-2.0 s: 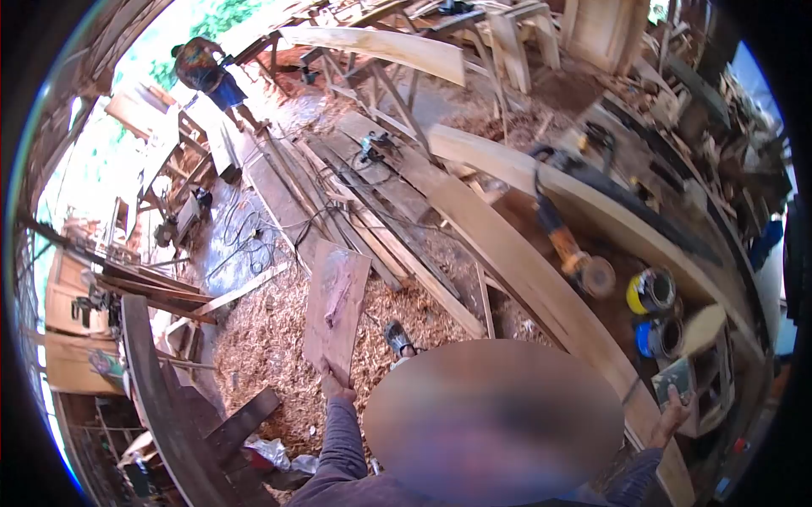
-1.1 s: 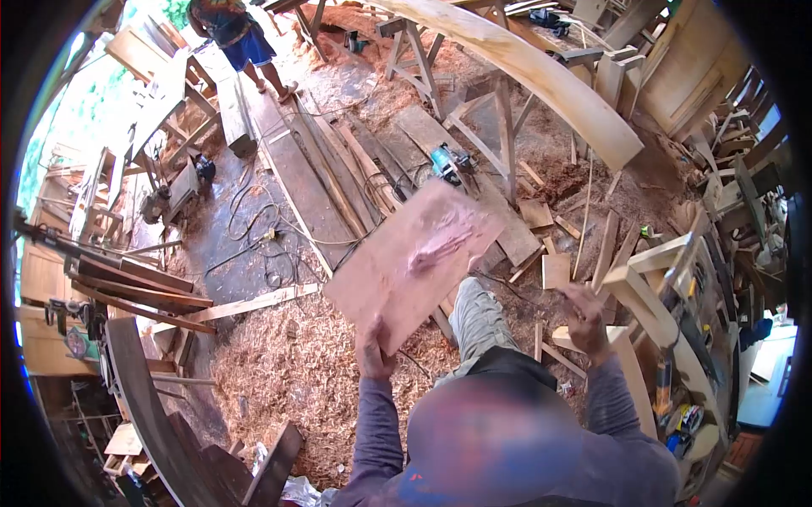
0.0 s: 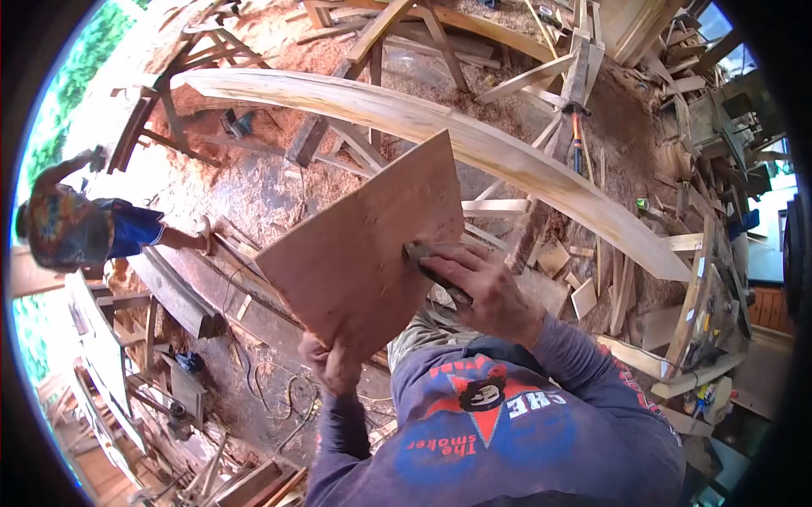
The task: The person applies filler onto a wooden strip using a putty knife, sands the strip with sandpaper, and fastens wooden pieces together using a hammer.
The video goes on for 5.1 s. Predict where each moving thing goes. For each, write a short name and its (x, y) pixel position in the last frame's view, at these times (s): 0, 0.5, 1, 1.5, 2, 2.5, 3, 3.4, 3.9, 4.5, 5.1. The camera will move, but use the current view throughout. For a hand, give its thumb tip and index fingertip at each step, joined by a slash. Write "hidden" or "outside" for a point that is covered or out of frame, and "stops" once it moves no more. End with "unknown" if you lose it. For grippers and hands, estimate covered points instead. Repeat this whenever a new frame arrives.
plywood mixing board with pink filler: (370, 247) (250, 89) (306, 27) outside (368, 29) (371, 36) stops
wide putty knife: (434, 266) (327, 124) (349, 64) outside (455, 34) (436, 0) (462, 30) (527, 57) (542, 96) (536, 84) (530, 75)
left hand: (346, 321)/(345, 319) (223, 163)/(229, 161) (259, 71)/(266, 63) (309, 3)/(313, 5) (360, 53)/(365, 56) (371, 63)/(377, 70) (370, 58)/(377, 71) (375, 42)/(380, 37) (392, 95)/(397, 90) (395, 97)/(396, 90) (401, 61)/(399, 70)
right hand: (456, 288)/(432, 258) (350, 141)/(319, 114) (362, 77)/(347, 62) outside (456, 24)/(482, 35) outside (470, 26)/(477, 30) (533, 57)/(542, 60) (551, 97)/(566, 99) (544, 83)/(560, 85) (535, 73)/(554, 76)

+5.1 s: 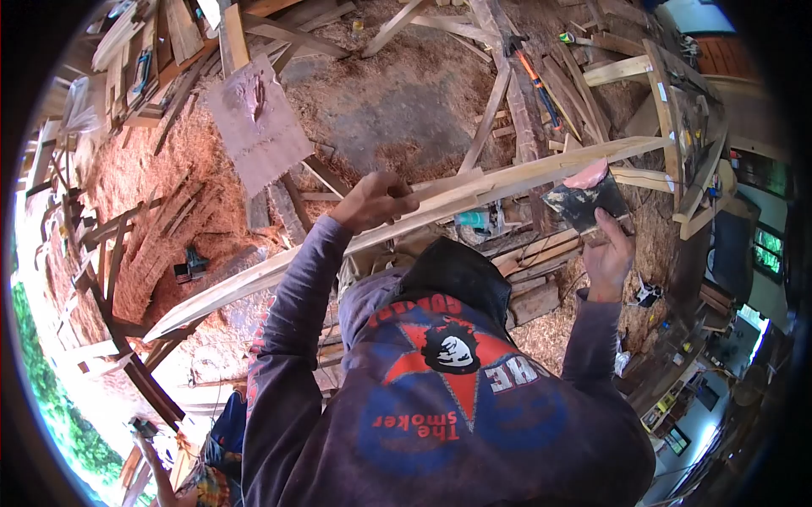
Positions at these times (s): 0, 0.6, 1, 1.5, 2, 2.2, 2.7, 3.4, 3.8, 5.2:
wide putty knife: (587, 200) (577, 206) (606, 252) (582, 202) (556, 181) (555, 181) (557, 184) (590, 187) (625, 187) (527, 172)
thin wooden strip: (374, 213) (363, 198) (420, 206) (453, 193) (453, 194) (449, 194) (450, 194) (460, 201) (503, 216) (475, 210)
left hand: (415, 206)/(408, 206) (415, 169)/(417, 182) (470, 197)/(473, 186) (490, 197)/(497, 182) (490, 212)/(498, 188) (490, 210)/(498, 187) (490, 206)/(497, 186) (516, 174)/(512, 177) (540, 188)/(532, 205) (494, 190)/(499, 173)
right hand: (600, 214)/(606, 188) (593, 226)/(599, 198) (614, 264)/(614, 247) (583, 226)/(575, 208) (567, 203)/(553, 188) (566, 204)/(552, 188) (561, 208)/(550, 194) (594, 217)/(587, 196) (620, 229)/(611, 206) (582, 159)/(548, 127)

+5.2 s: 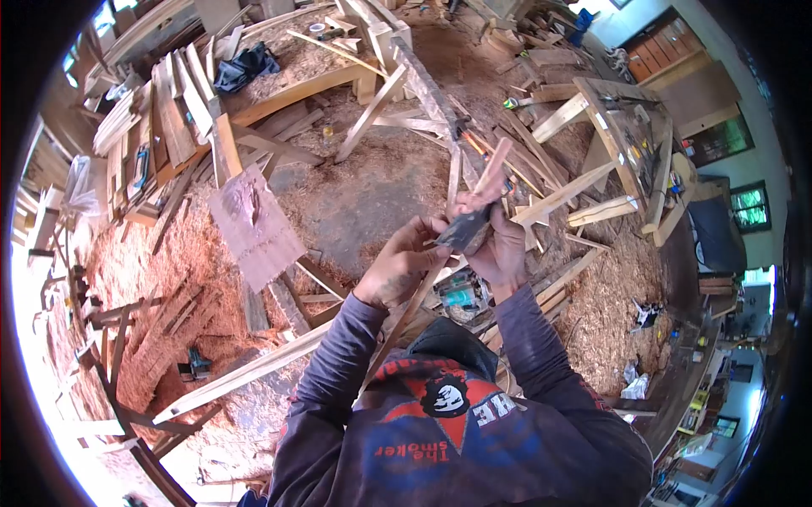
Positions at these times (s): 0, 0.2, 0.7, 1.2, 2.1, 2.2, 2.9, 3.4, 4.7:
wide putty knife: (467, 227) (465, 218) (515, 142) (491, 127) (551, 93) (557, 88) (560, 57) (509, 102) (595, 24)
thin wooden strip: (435, 264) (426, 262) (382, 281) (413, 242) (421, 228) (423, 226) (419, 214) (402, 202) (413, 186)
left hand: (444, 245)/(446, 233) (414, 290)/(419, 274) (371, 298)/(388, 276) (399, 281)/(409, 253) (402, 280)/(412, 250) (405, 277)/(413, 247) (403, 272)/(410, 240) (390, 257)/(395, 220) (395, 265)/(387, 207)
right hand: (504, 204)/(475, 190) (498, 199)/(472, 185) (533, 164)/(525, 143) (480, 151)/(497, 109) (567, 123)/(564, 83) (575, 119)/(571, 78) (586, 84)/(579, 43) (543, 133)/(513, 98) (606, 61)/(604, 15)

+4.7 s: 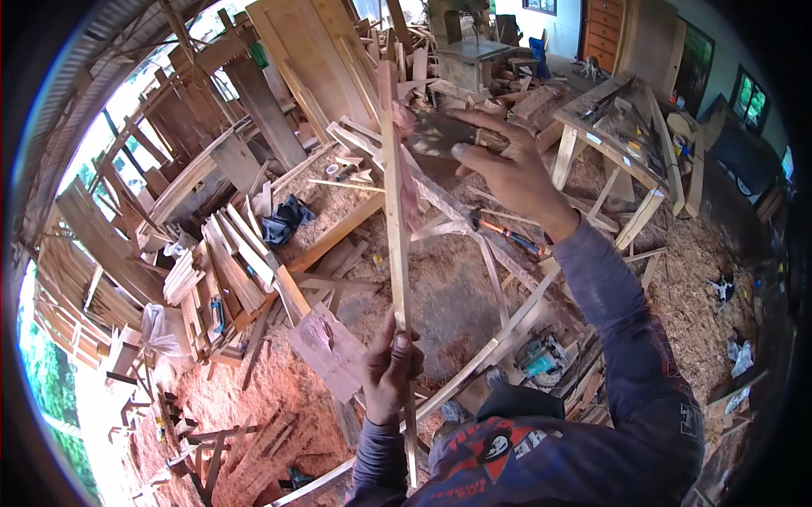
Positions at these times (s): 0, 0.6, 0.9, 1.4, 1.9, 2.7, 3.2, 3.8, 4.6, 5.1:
wide putty knife: (441, 136) (402, 220) (406, 231) (478, 124) (450, 191) (437, 70) (402, 160) (326, 174) (234, 263) (229, 292)
thin wooden strip: (401, 289) (354, 286) (358, 281) (422, 274) (411, 262) (400, 247) (377, 256) (314, 241) (261, 331) (261, 335)
left hand: (403, 338)/(392, 306) (355, 324)/(347, 296) (359, 315)/(352, 289) (414, 306)/(414, 279) (408, 296)/(406, 270) (402, 288)/(394, 255) (381, 295)/(371, 261) (311, 268)/(310, 240) (277, 365)/(279, 357) (274, 366)/(275, 357)
right hand: (460, 154)/(445, 121) (407, 235)/(399, 203) (416, 237)/(406, 213) (494, 133)/(480, 110) (480, 202)/(449, 188) (467, 86)/(446, 69) (431, 175)/(405, 154) (351, 192)/(330, 170) (259, 270)/(236, 262) (254, 279)/(233, 285)

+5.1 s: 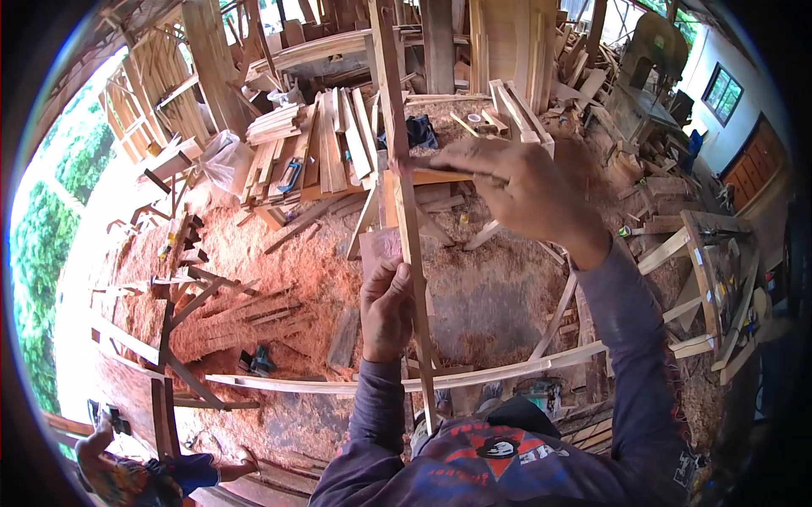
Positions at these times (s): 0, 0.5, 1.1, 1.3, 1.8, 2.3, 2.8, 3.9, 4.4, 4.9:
wide putty knife: (434, 165) (434, 213) (425, 236) (438, 164) (424, 227) (416, 269) (433, 253) (467, 200) (494, 150) (484, 171)
thin wooden strip: (409, 228) (400, 239) (399, 242) (411, 238) (401, 248) (392, 255) (400, 249) (420, 237) (435, 228) (429, 228)
left hand: (401, 269)/(406, 260) (392, 273)/(397, 255) (389, 280)/(397, 264) (398, 279)/(406, 263) (394, 274)/(396, 258) (383, 270)/(388, 253) (389, 273)/(394, 257) (406, 271)/(417, 254) (426, 275)/(427, 247) (418, 275)/(422, 253)
right hand: (478, 173)/(446, 161) (446, 240)/(436, 209) (448, 262)/(438, 233) (474, 201)/(451, 166) (470, 242)/(434, 224) (438, 295)/(420, 269) (455, 271)/(442, 244) (499, 228)/(484, 200) (500, 175)/(501, 134) (502, 189)/(483, 168)

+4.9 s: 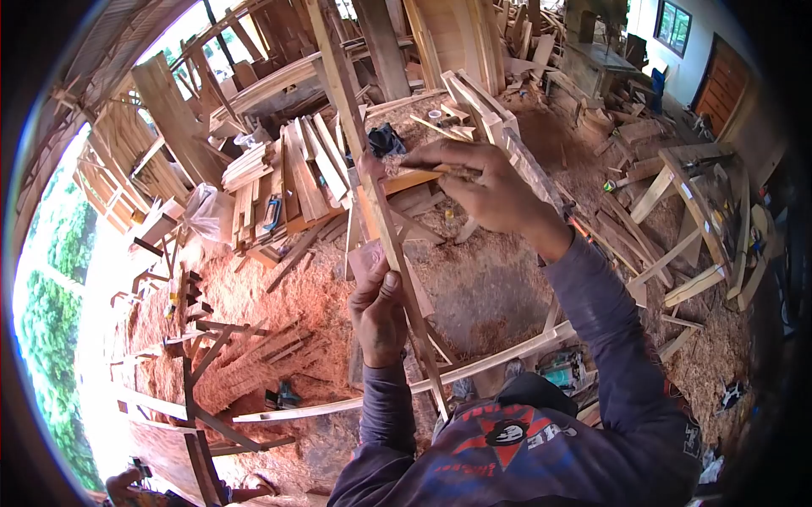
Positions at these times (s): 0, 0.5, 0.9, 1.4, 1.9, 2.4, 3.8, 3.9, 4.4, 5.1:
wide putty knife: (412, 166) (417, 223) (400, 258) (392, 245) (401, 189) (401, 301) (493, 462) (492, 459) (511, 437) (598, 368)
thin wooden strip: (387, 231) (376, 240) (363, 246) (351, 251) (386, 252) (372, 284) (343, 479) (342, 475) (352, 476) (507, 428)
left hand: (386, 276)/(387, 255) (375, 276)/(377, 254) (361, 275)/(364, 251) (353, 283)/(356, 260) (384, 295)/(386, 272) (369, 318)/(373, 295) (393, 495)/(375, 477) (381, 490)/(364, 471) (277, 489)/(270, 469) (377, 479)/(366, 467)
right hand: (434, 177)/(410, 164) (445, 241)/(419, 221) (421, 281)/(403, 252) (421, 262)/(399, 236) (446, 212)/(413, 183) (450, 312)/(410, 300) (506, 448)/(489, 448) (500, 446)/(483, 446) (520, 430)/(506, 427) (603, 362)/(592, 349)

